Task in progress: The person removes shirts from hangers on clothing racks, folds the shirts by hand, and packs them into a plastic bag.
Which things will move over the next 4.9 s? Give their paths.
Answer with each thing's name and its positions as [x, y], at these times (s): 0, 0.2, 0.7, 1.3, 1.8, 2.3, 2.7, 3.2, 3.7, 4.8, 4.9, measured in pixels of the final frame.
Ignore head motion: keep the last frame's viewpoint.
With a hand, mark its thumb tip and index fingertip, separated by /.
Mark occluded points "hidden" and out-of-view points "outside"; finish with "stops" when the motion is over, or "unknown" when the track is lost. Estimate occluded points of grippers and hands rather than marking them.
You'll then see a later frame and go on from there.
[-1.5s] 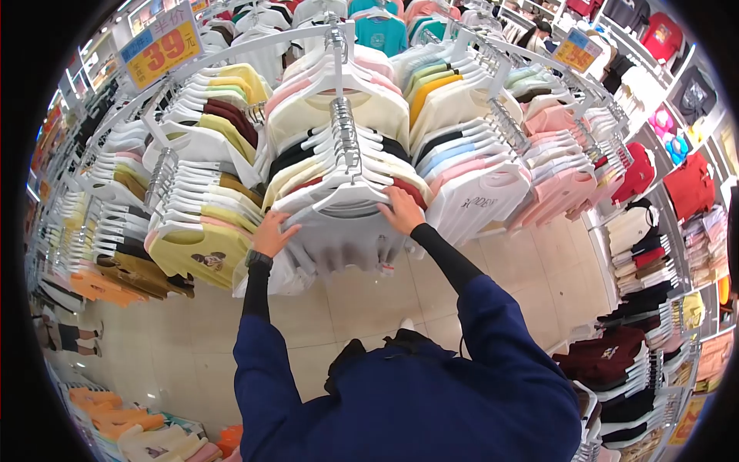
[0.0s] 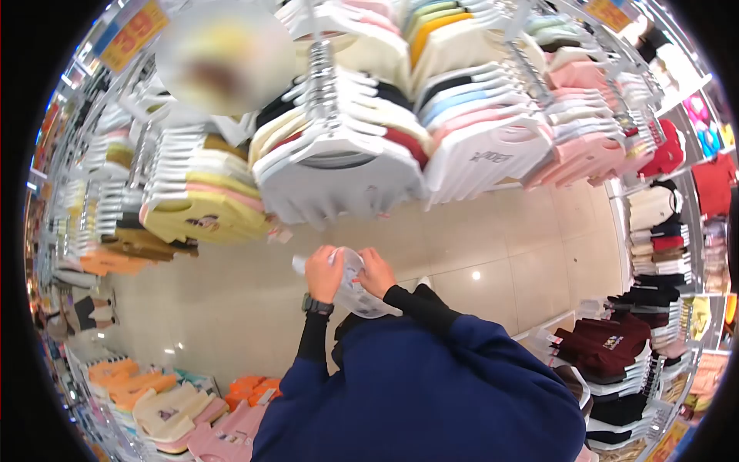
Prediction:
translucent plastic bag: [352, 286] [400, 263] [525, 233] [584, 187] [612, 157] [633, 171] [632, 170] [626, 172] [624, 160] [603, 196] [604, 189]
light gray small-logo T-shirt on a hanger: hidden hidden hidden hidden hidden hidden [610, 134] [660, 159] [651, 177] [600, 164] [598, 164]
left hand: [341, 250]/[335, 251] [369, 248]/[365, 255] [509, 199]/[504, 208] [581, 155]/[577, 146] [604, 143]/[606, 131] [633, 143]/[626, 135] [629, 138]/[623, 137] [628, 133]/[622, 132] [626, 128]/[620, 122] [604, 158]/[595, 150] [603, 157]/[593, 149]
right hand: [361, 271]/[361, 254] [434, 246]/[432, 240] [548, 248]/[546, 246] [612, 180]/[610, 180] [623, 136]/[623, 132] [617, 141]/[614, 136] [630, 138]/[628, 134] [690, 162]/[690, 160] [677, 163]/[677, 161] [629, 144]/[624, 144] [626, 144]/[622, 143]

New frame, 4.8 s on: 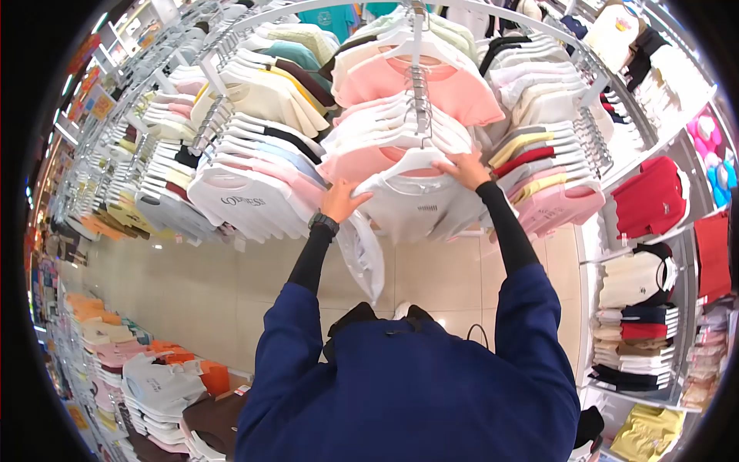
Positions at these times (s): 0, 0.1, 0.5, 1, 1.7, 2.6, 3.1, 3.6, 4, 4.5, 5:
translucent plastic bag: [363, 254] [369, 244] [350, 247] [288, 291] [166, 329] [102, 271] [104, 269] [93, 265] [92, 276] [70, 277] [70, 259]
light gray small-logo T-shirt on a hanger: [416, 208] [411, 208] [405, 206] [393, 198] [393, 198] hidden hidden hidden hidden hidden hidden
white T-shirt with cartoon print: hidden hidden hidden hidden hidden hidden hidden [94, 269] [80, 258] [69, 257] [70, 252]
left hand: [370, 196]/[359, 186] [366, 194]/[356, 184] [357, 192]/[344, 176] [270, 265]/[269, 250] [170, 298]/[169, 297] [100, 269]/[100, 270] [100, 272]/[101, 272] [90, 272]/[90, 274] [87, 283]/[91, 284] [67, 262]/[66, 261] [67, 253]/[69, 254]
right hand: [435, 165]/[444, 168] [434, 167]/[443, 168] [449, 175]/[455, 160] [348, 256]/[344, 245] unknown

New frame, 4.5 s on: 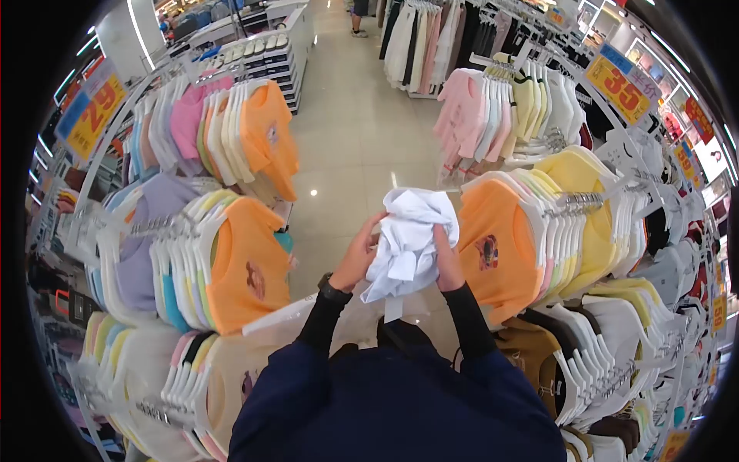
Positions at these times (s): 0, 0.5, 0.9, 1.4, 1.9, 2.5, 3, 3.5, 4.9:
translucent plastic bag: [341, 323] [385, 173] [377, 103] [391, 49] [438, 44] [463, 39] [505, 37] [542, 74] [614, 148]
white T-shirt with cartoon print: [410, 240] [402, 140] [398, 80] [433, 46] [458, 45] [483, 43] [511, 58] [552, 74] [612, 148]
left hand: [389, 244]/[386, 210] [397, 133]/[393, 131] [372, 75]/[371, 73] [412, 35]/[411, 34] [457, 41]/[455, 43] [479, 32]/[477, 34] [515, 53]/[519, 55] [546, 80]/[546, 82] [623, 160]/[623, 162]
right hand: [437, 226]/[429, 215] [410, 125]/[387, 130] [422, 62]/[416, 68] [460, 37]/[453, 38] [460, 47]/[461, 51] [509, 53]/[509, 56] [518, 59]/[516, 62] [561, 78]/[558, 79] [613, 146]/[611, 150]

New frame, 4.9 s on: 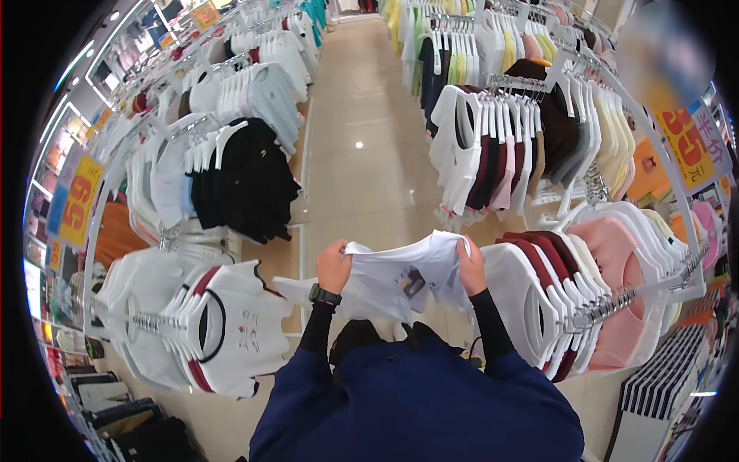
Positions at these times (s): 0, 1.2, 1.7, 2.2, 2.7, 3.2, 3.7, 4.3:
translucent plastic bag: [346, 303] [355, 93] [371, 55] [379, 37] [381, 44] [376, 46] [371, 43] [383, 24]
white T-shirt with cartoon print: [406, 271] [372, 86] [396, 56] [404, 37] [405, 43] [395, 42] [398, 42] [389, 33]
white plastic hanger: hidden [438, 44] [438, 44] [438, 44] [438, 44] [435, 45] [427, 44] [410, 50]
left hand: [350, 249]/[349, 247] [373, 67]/[374, 71] [383, 37]/[380, 38] [401, 25]/[400, 26] [409, 32]/[408, 34] [403, 31]/[404, 30] stops
right hand: [458, 241]/[453, 242] [376, 89]/[380, 87] [426, 71]/[425, 67] [427, 43]/[428, 42] [423, 38]/[430, 34] [424, 36]/[431, 36] [416, 31]/[422, 33] [397, 40]/[406, 38]

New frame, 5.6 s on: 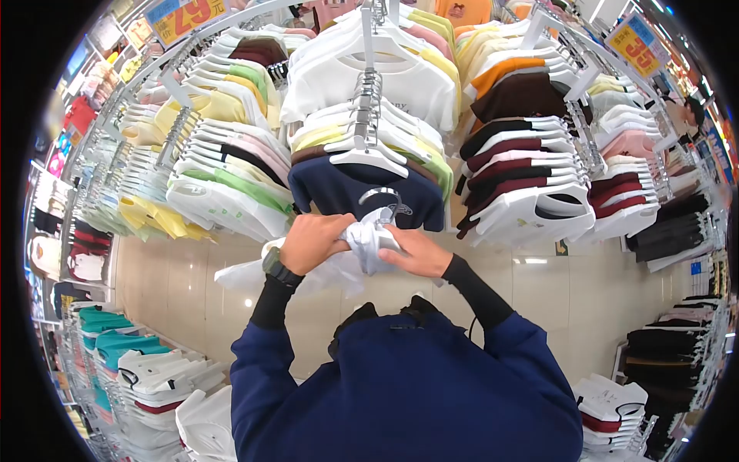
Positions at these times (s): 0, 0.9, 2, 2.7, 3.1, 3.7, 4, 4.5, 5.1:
translucent plastic bag: [312, 271] [298, 293] [322, 269] [324, 281] [306, 280] [302, 274] [288, 263] [316, 259] [308, 246]
white T-shirt with cartoon print: [369, 240] [355, 255] [383, 221] [380, 225] [376, 229] [367, 223] [368, 226] [369, 232] [371, 214]
white plastic hanger: [375, 231] [346, 246] [370, 204] [364, 202] [360, 180] [383, 169] [365, 179] [361, 182] [367, 172]
left hand: [352, 243]/[349, 227] [322, 259]/[317, 241] [340, 226]/[336, 210] [344, 218]/[335, 204] [315, 219]/[304, 210] [271, 225]/[267, 219] [308, 214]/[303, 197] [326, 201]/[320, 192] [308, 199]/[302, 186]
right hand: [384, 252]/[383, 234] [372, 247]/[371, 252] [426, 205]/[406, 180] [401, 223]/[402, 212] [418, 210]/[421, 195] [432, 203]/[436, 188] [421, 207]/[424, 191] [409, 204]/[410, 190] [440, 212]/[448, 204]

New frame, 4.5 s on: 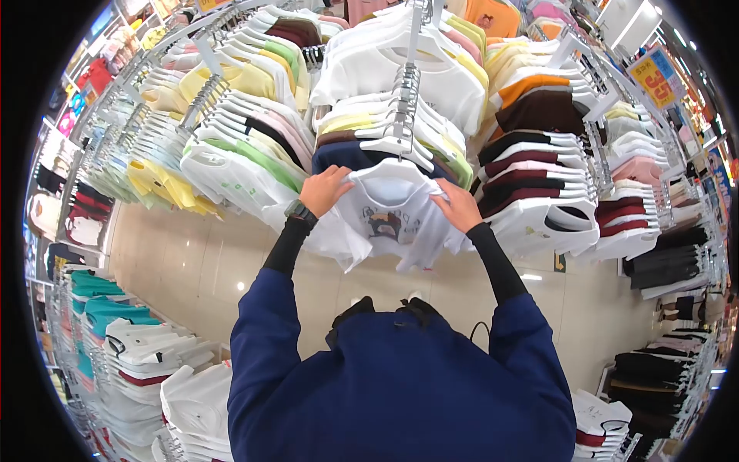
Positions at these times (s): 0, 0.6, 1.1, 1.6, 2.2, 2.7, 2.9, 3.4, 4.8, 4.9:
translucent plastic bag: [335, 240] [327, 227] [319, 239] [302, 236] [226, 243] [175, 209] [175, 208] [180, 229] [205, 234] [211, 235]
white T-shirt with cartoon print: [390, 219] [391, 204] [384, 204] stops
white T-shirt with green print: [229, 179] [229, 179] [229, 179] [229, 179] [229, 179] [222, 183] [219, 191] [218, 200] [226, 197] [234, 195]
white plastic hanger: hidden hidden hidden hidden [205, 149] [210, 149] [207, 157] [193, 164] [203, 164] [205, 162]
left hand: [353, 184]/[347, 174] [333, 180]/[329, 167] [312, 195]/[311, 189] [282, 230]/[279, 214] [198, 207]/[195, 204] [182, 172]/[179, 159] [176, 179]/[173, 169] [177, 181]/[178, 166] [198, 162]/[204, 177] [200, 159]/[209, 173]
right hand: [434, 197]/[436, 183] [457, 210]/[465, 203] [458, 218]/[466, 210] [458, 246]/[471, 239] [284, 208]/[281, 206] [235, 173]/[234, 157] [232, 185]/[234, 170] [206, 181]/[206, 177] [248, 213]/[252, 208] [259, 209]/[263, 204]

